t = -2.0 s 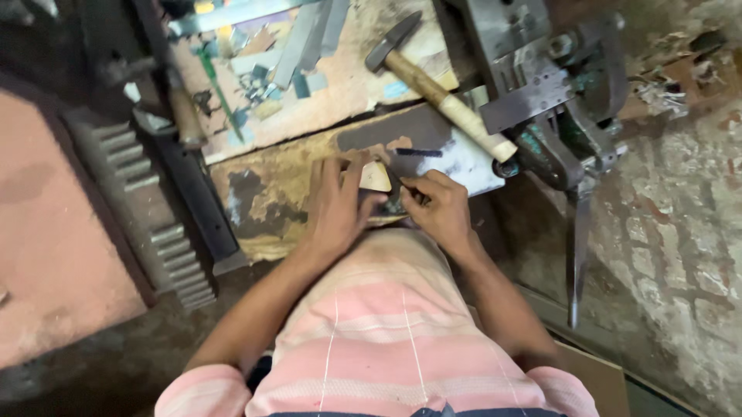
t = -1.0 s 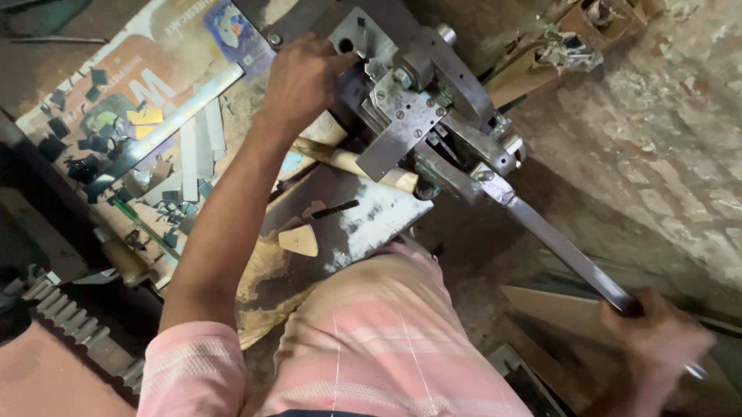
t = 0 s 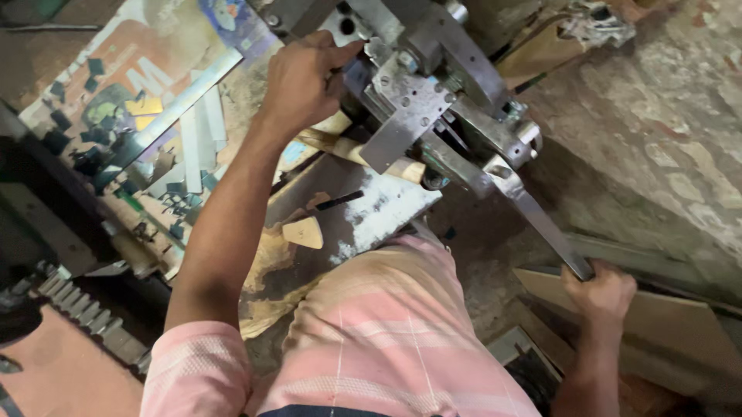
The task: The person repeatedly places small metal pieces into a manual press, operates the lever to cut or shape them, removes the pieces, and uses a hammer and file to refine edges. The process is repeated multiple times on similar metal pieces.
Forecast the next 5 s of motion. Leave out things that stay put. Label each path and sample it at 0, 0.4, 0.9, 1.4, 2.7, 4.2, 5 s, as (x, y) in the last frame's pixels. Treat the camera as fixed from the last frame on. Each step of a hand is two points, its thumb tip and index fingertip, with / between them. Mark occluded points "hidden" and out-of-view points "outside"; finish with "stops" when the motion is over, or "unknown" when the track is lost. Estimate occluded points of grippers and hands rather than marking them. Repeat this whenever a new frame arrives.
dark bent steel strip: (362, 51) (368, 52) (362, 48) (440, 187) (334, 206) hidden outside
yellow wooden template block: (304, 233) (304, 233) (304, 233) (304, 233) (299, 216) (306, 234) (306, 234)
long steel press lever: (547, 229) (563, 247) (562, 235) (529, 221) stops
wooden-handled hammer: (345, 147) (345, 147) (345, 147) (345, 147) (345, 147) (171, 113) (14, 276)
left hand: (335, 80)/(362, 46) (341, 75)/(362, 52) (350, 66)/(357, 48) (412, 219)/(426, 193) (321, 217)/(293, 186) unknown
right hand: (579, 275)/(599, 278) (583, 274)/(604, 288) (576, 265)/(597, 267) (460, 228)/(464, 197) (345, 214)/(334, 195) (168, 150)/(170, 120) outside

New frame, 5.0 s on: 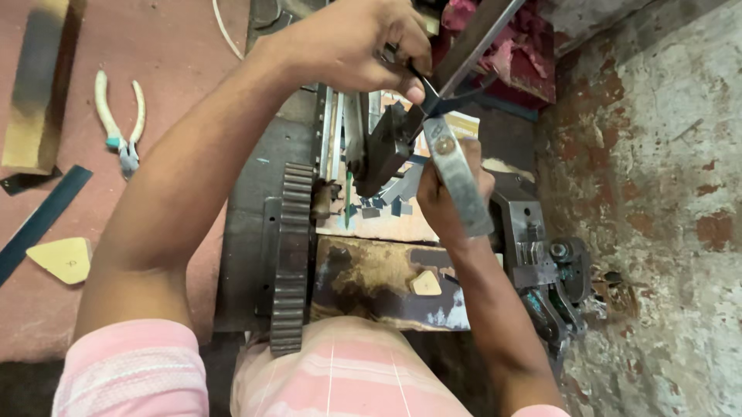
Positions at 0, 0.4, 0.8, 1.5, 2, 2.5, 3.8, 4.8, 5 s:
dark bent steel strip: (424, 87) (425, 91) (437, 295) (448, 271) (456, 289) (452, 284) (540, 231) (531, 230) (537, 229)
yellow wooden template block: (425, 284) (425, 284) (425, 284) (434, 271) (439, 280) (444, 278) (492, 288) stops
long steel press lever: (570, 376) (570, 376) (570, 376) (570, 376) (570, 376) (570, 376) outside outside outside
wooden-handled hammer: (458, 180) (461, 174) (477, 247) (509, 251) stops
small thin black file blade: (452, 279) (452, 279) (452, 279) (452, 279) (471, 261) (488, 275) stops
left hand: (417, 107)/(414, 80) (422, 110)/(421, 90) (441, 302)/(434, 290) (435, 285)/(438, 255) (438, 292)/(436, 268) (441, 287)/(439, 262) (523, 230)/(535, 227) (520, 234)/(518, 224) (522, 231)/(521, 222)
right hand: (438, 153)/(444, 146) (440, 166)/(441, 158) (465, 240)/(470, 229) (456, 276)/(456, 266) (472, 271)/(475, 269) (455, 289)/(456, 278) outside outside outside

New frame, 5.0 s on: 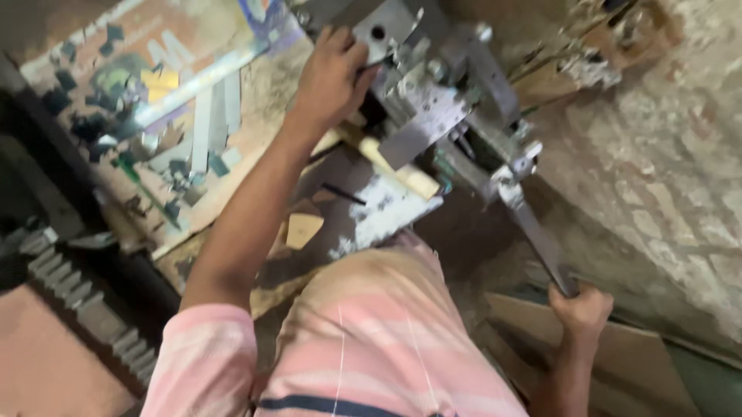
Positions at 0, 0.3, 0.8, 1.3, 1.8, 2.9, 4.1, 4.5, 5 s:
dark bent steel strip: (383, 58) (361, 115) (316, 210) (339, 207) (334, 212) (324, 207) (328, 138) (379, 47) (399, 27)
yellow wooden template block: (303, 229) (295, 221) (284, 208) (300, 218) (294, 220) (300, 213) hidden (285, 235) (285, 235)
long steel press lever: (540, 246) (538, 232) (535, 219) (535, 219) (535, 219) (535, 219) (535, 219) (523, 226) (563, 277)
small thin black file blade: (343, 193) (343, 193) (343, 193) (332, 173) (354, 169) (328, 171) hidden (327, 175) (327, 175)
left hand: (367, 78)/(353, 70) (349, 144)/(321, 156) (301, 216)/(248, 189) (323, 224)/(310, 197) (313, 224)/(298, 201) (315, 221)/(305, 205) (333, 163)/(331, 151) (362, 81)/(360, 62) (376, 52)/(377, 38)
right hand: (556, 283)/(574, 291) (532, 260)/(551, 247) (322, 192)/(306, 178) (346, 182)/(347, 170) (353, 184)/(344, 158) (329, 183)/(334, 189) (374, 192)/(375, 173) (527, 257)/(546, 250) (604, 335)/(632, 342)

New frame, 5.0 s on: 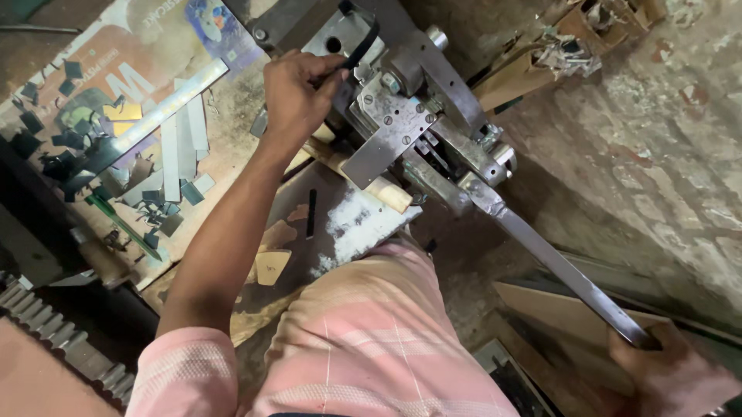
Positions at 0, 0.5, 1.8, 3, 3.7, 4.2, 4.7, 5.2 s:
dark bent steel strip: (364, 44) (359, 54) (340, 42) (206, 271) (246, 254) (255, 253) (256, 254) (265, 185)
yellow wooden template block: (271, 266) (271, 266) (271, 266) (274, 237) (243, 269) (247, 286) (248, 292) (266, 268)
long steel press lever: (568, 273) (536, 260) (519, 241) (367, 329) stops
left hand: (343, 73)/(341, 58) (342, 80)/(349, 67) (326, 57)/(337, 49) (222, 286)/(210, 262) (248, 279)/(251, 245) (256, 284)/(261, 251) (258, 288)/(255, 257) (277, 221)/(264, 205)
right hand: (615, 330)/(644, 336) (569, 295)/(589, 303) (538, 277)/(556, 279) (284, 242)/(282, 203) (267, 287)/(256, 241) (269, 299)/(252, 258) (275, 302)/(259, 264) (385, 210)/(397, 189)

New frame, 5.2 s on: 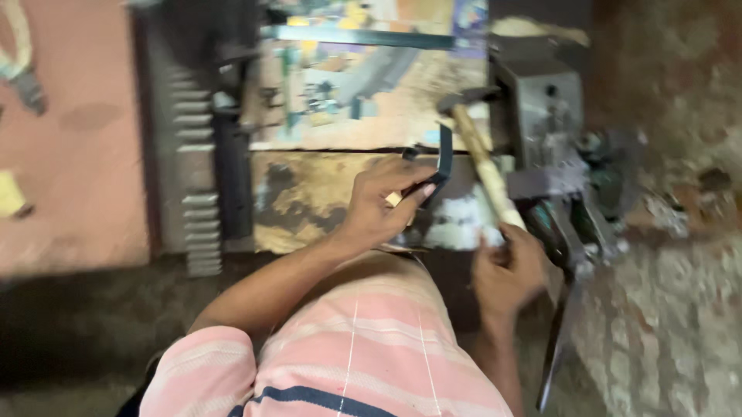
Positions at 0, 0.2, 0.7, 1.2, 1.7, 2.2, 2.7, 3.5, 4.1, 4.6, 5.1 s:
dark bent steel strip: (444, 156) (522, 118) (524, 97) (523, 98) (529, 102) (381, 140) (335, 188) (327, 204) (312, 203) (309, 189) (322, 193)
yellow wooden template block: (393, 199) (393, 199) (393, 199) (393, 199) (393, 199) (393, 199) (354, 200) (347, 207) (325, 220) (307, 218) (321, 220)
long steel press lever: (556, 342) (569, 297) (568, 361) (546, 364) (532, 343) (538, 304) stops
left hand: (426, 188)/(431, 170) (487, 156)/(502, 138) (502, 115)/(514, 109) (494, 118)/(500, 117) (502, 117)/(516, 114) (384, 158)/(379, 144) (340, 203)/(336, 182) (344, 209)/(331, 181) (323, 209)/(318, 183) (298, 215)/(296, 185) (298, 222)/(305, 189)
right hand: (476, 236)/(498, 227) (539, 293)/(567, 302) outside (546, 416)/outside (534, 398)/(552, 405) (447, 240)/(455, 225) (369, 211)/(370, 174) (357, 215)/(359, 180) (346, 230)/(345, 199) (328, 226)/(322, 200) (336, 230)/(332, 204)

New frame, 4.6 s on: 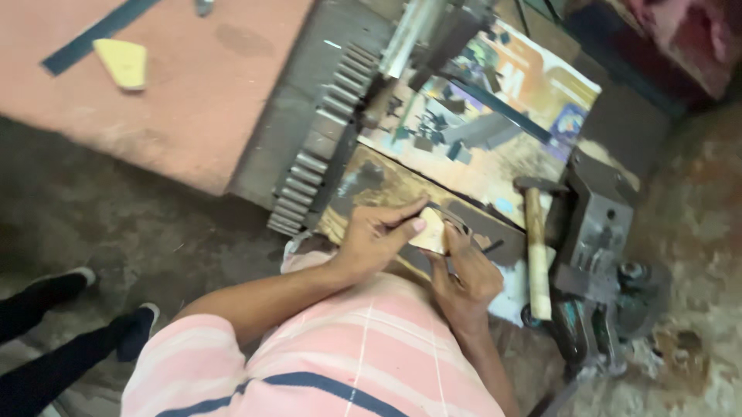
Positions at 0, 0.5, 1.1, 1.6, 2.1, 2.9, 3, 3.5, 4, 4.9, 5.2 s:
dark bent steel strip: (438, 210) (456, 221) (425, 222) (456, 239) (577, 260) (591, 243) (587, 246) (590, 251) (550, 355) (416, 223) (438, 252)
yellow wooden template block: (429, 232) (438, 240) (444, 245) (432, 227) (449, 265) (449, 265) (449, 265) (449, 265) (449, 265) (466, 263) (481, 282)
long steel press lever: (563, 406) (563, 406) (563, 406) (563, 406) (563, 406) outside outside outside outside stops
left hand: (418, 224)/(425, 200) (425, 231)/(438, 208) (423, 226)/(423, 215) (460, 252)/(460, 226) (549, 265)/(556, 263) (565, 246)/(578, 246) (566, 248)/(577, 247) (567, 249)/(581, 244) (531, 348)/(547, 338) (414, 237)/(414, 224) (434, 259)/(436, 245)
right hand: (431, 247)/(451, 225) (439, 254)/(462, 233) (435, 258)/(457, 233) (453, 265)/(453, 264) (526, 379)/(550, 391) outside outside outside (502, 402)/(533, 392) (433, 269)/(469, 247) (448, 289)/(487, 270)

